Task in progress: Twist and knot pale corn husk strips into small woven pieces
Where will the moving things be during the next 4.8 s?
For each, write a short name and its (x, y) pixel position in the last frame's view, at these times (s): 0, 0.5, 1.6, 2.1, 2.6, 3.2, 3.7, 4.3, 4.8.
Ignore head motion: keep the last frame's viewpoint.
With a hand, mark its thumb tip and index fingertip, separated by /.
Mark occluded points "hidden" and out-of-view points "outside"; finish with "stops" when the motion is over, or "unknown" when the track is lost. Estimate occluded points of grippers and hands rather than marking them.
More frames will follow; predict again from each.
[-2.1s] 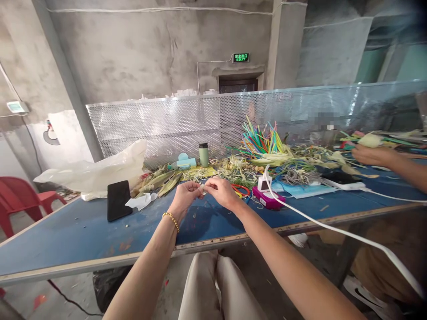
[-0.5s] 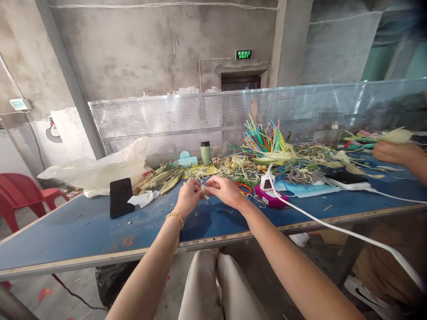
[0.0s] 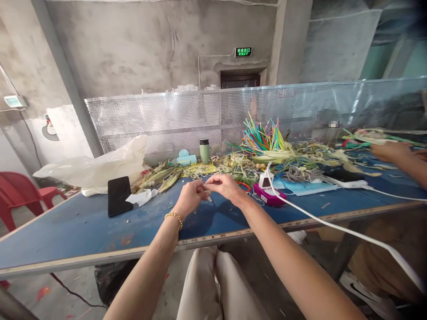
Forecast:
small pale corn husk strip: (206, 191) (209, 192) (207, 189) (203, 185) (204, 185) (201, 184) (200, 182) (204, 181) (205, 180)
left hand: (210, 195)/(207, 194) (215, 197)/(209, 195) (213, 188)/(210, 194) (205, 181)/(201, 187) (205, 181)/(202, 187) (201, 180)/(200, 186) (200, 178)/(198, 185) (205, 179)/(202, 188) (207, 178)/(204, 188)
right hand: (205, 186)/(206, 187) (206, 186)/(207, 186) (203, 184)/(205, 186) (203, 183)/(207, 187) (207, 182)/(209, 185) (200, 186)/(204, 192) (200, 184)/(203, 187) (203, 179)/(208, 183) (205, 176)/(208, 180)

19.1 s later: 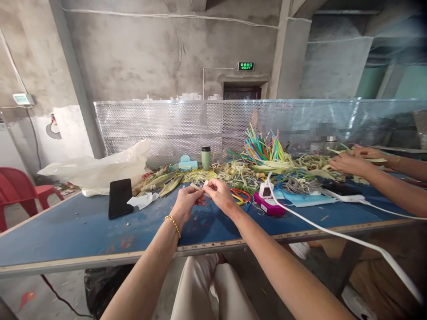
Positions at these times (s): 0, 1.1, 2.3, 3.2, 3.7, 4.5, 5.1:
small pale corn husk strip: (204, 187) (205, 193) (206, 194) (202, 197) (200, 198) (203, 194) (202, 193)

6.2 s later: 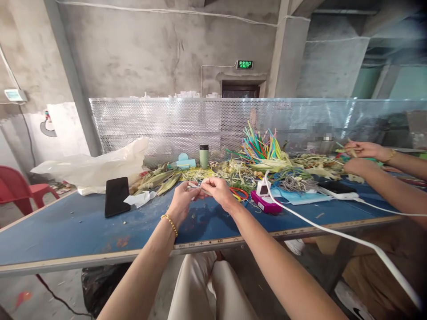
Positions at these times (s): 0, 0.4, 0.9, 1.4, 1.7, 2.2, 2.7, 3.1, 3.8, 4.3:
small pale corn husk strip: (198, 187) (199, 186) (202, 189) (204, 192) (203, 195) (203, 193) (204, 196) (202, 192) stops
left hand: (204, 189)/(200, 186) (201, 191)/(201, 192) (200, 193)/(201, 195) (203, 194)/(203, 197) (201, 194)/(204, 192) (208, 189)/(206, 192) (208, 193)/(207, 196) (207, 191)/(204, 189) (206, 191)/(202, 193) (207, 192)/(205, 193)

